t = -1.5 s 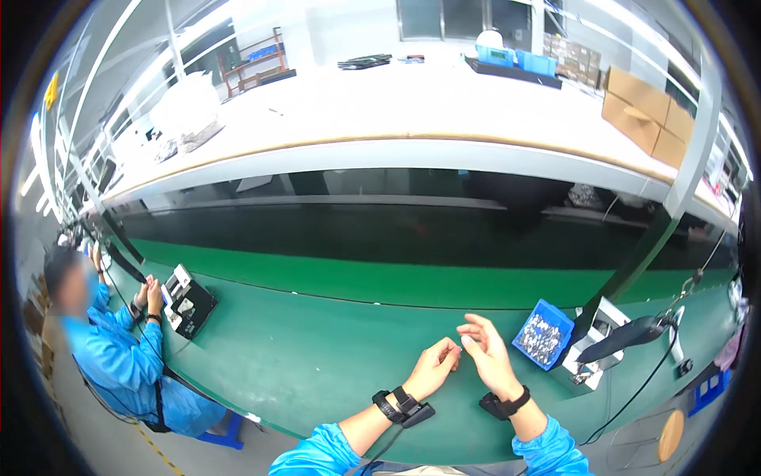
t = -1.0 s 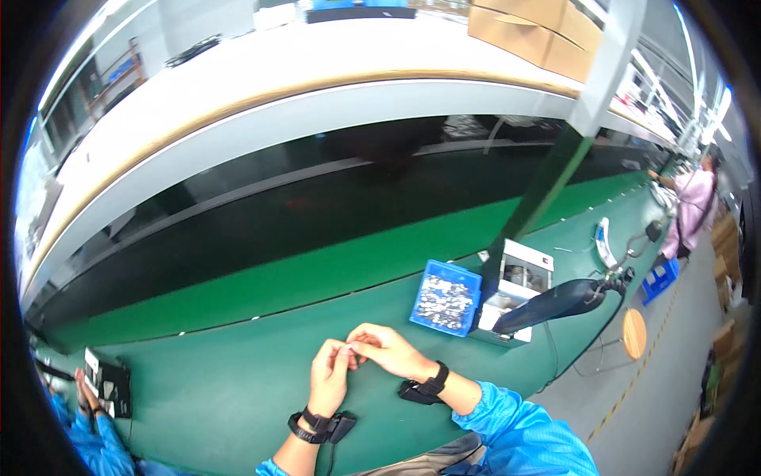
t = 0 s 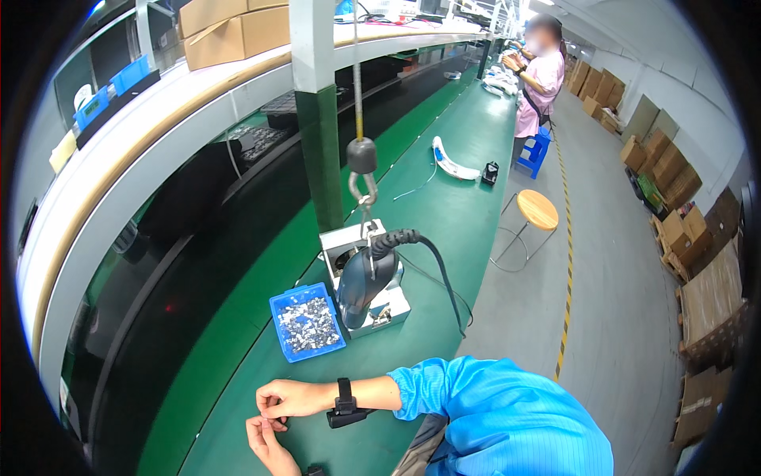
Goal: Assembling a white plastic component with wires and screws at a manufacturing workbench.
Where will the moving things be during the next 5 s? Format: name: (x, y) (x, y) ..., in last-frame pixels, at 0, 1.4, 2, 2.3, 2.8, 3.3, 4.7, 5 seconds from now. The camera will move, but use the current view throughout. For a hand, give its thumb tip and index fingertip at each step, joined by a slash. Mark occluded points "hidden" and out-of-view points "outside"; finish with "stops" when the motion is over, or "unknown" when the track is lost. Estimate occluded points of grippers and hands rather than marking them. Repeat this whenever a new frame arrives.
white curved plastic component with wires: (449, 165) (449, 165) (449, 165) (449, 165) (449, 165) (447, 167) (314, 445) (279, 427)
left hand: (263, 418)/(275, 422) (262, 419)/(274, 427) (263, 419)/(275, 428) (260, 421)/(269, 427) (263, 416)/(271, 421) (263, 417)/(271, 423) outside/(325, 474) (295, 448)/(305, 446)
right hand: (263, 414)/(270, 414) (273, 419)/(278, 418) (272, 419)/(277, 418) (282, 427)/(275, 411) (482, 172)/(482, 162) (457, 179)/(458, 171) (319, 460)/(312, 455) (297, 433)/(260, 427)

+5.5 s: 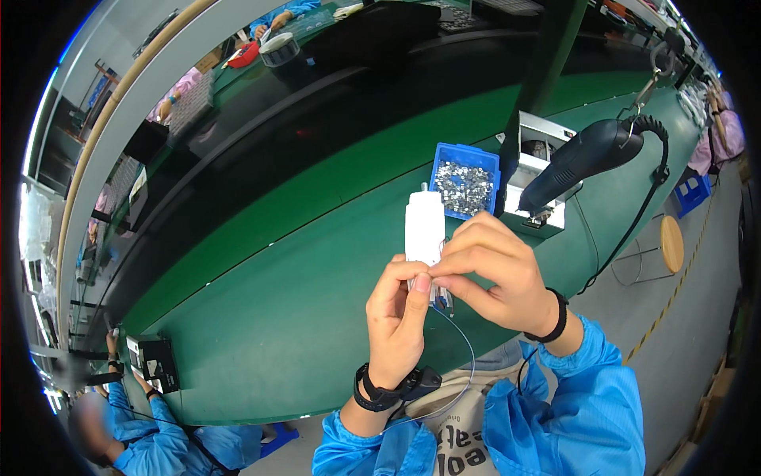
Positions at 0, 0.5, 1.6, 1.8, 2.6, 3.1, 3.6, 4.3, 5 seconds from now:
white curved plastic component with wires: (424, 238) (434, 233) (419, 235) (418, 238) (419, 233) (412, 229) (431, 226) (463, 223) (459, 222)
black electric screwdriver: (583, 158) (583, 158) (583, 158) (583, 158) (582, 156) (611, 166) (598, 173) (642, 190) (599, 162)
left hand: (426, 277)/(430, 273) (438, 273)/(443, 268) (417, 269)/(405, 235) (418, 268)/(404, 238) (424, 260)/(411, 230) (416, 254)/(410, 225) (432, 249)/(436, 221) (464, 239)/(472, 213) unknown
right hand: (443, 279)/(439, 265) (451, 271)/(456, 257) (446, 270)/(448, 259) (442, 283)/(444, 268) (615, 195)/(613, 143) (641, 181)/(593, 136) (647, 193)/(570, 168) (726, 200)/(612, 155) (703, 193)/(547, 147)

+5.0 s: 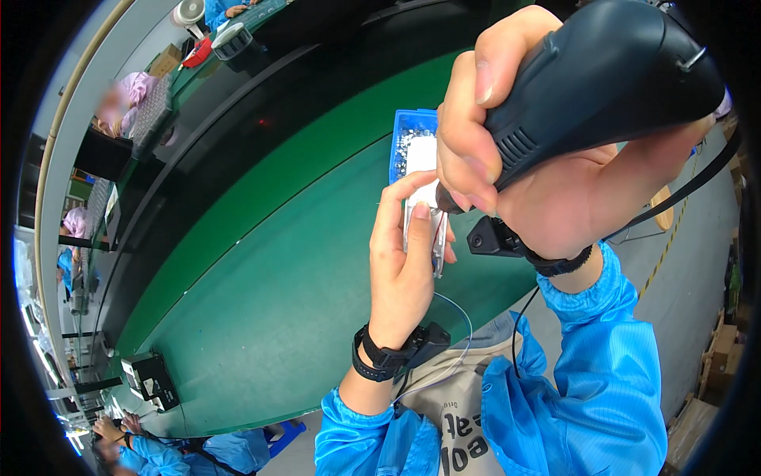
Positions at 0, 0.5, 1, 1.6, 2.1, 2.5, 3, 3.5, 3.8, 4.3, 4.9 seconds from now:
white curved plastic component with wires: (428, 189) (413, 186) (432, 167) (533, 128) (467, 171) (436, 198) (435, 191) (437, 188) (439, 190) (503, 287) (267, 169)
black electric screwdriver: (589, 89) (549, 61) (586, 105) (593, 128) (648, 170) (643, 241) (621, 231) (618, 209) (647, 215) (719, 235) (597, 140)
right hand: (724, 144)/(509, 81) (719, 168)/(456, 100) (680, 143)/(476, 108) (650, 149)/(555, 122) (714, 196)/(636, 146) (740, 259)/(657, 218) (730, 245)/(617, 210) (724, 197)/(569, 179) (718, 208)/(561, 183) (725, 233)/(652, 201) (533, 212)/(540, 164)

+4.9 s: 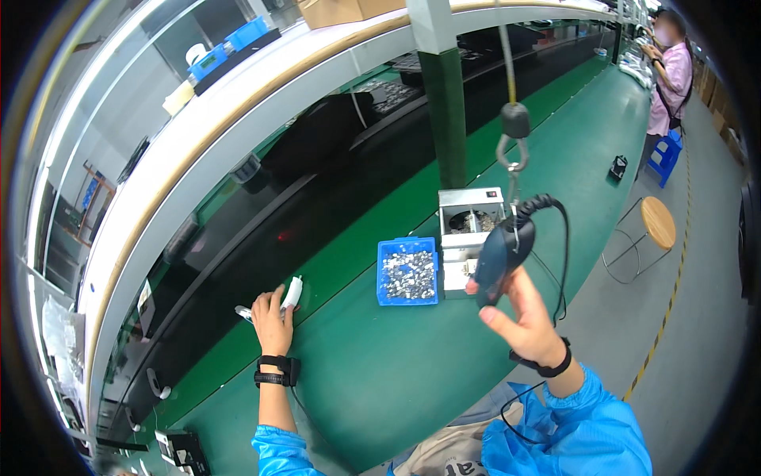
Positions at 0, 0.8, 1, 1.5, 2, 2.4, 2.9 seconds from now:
black electric screwdriver: (503, 256) (461, 246) stops
left hand: (291, 307)/(284, 292) (340, 351)/(348, 344) (341, 350)/(351, 345) (340, 350)/(346, 345) (285, 363)/(284, 356) (315, 356)/(322, 351) (352, 376)/(358, 368)
right hand: (483, 313)/(486, 271) (427, 354)/(422, 358) (433, 343)/(430, 349) (430, 347)/(428, 355) unknown

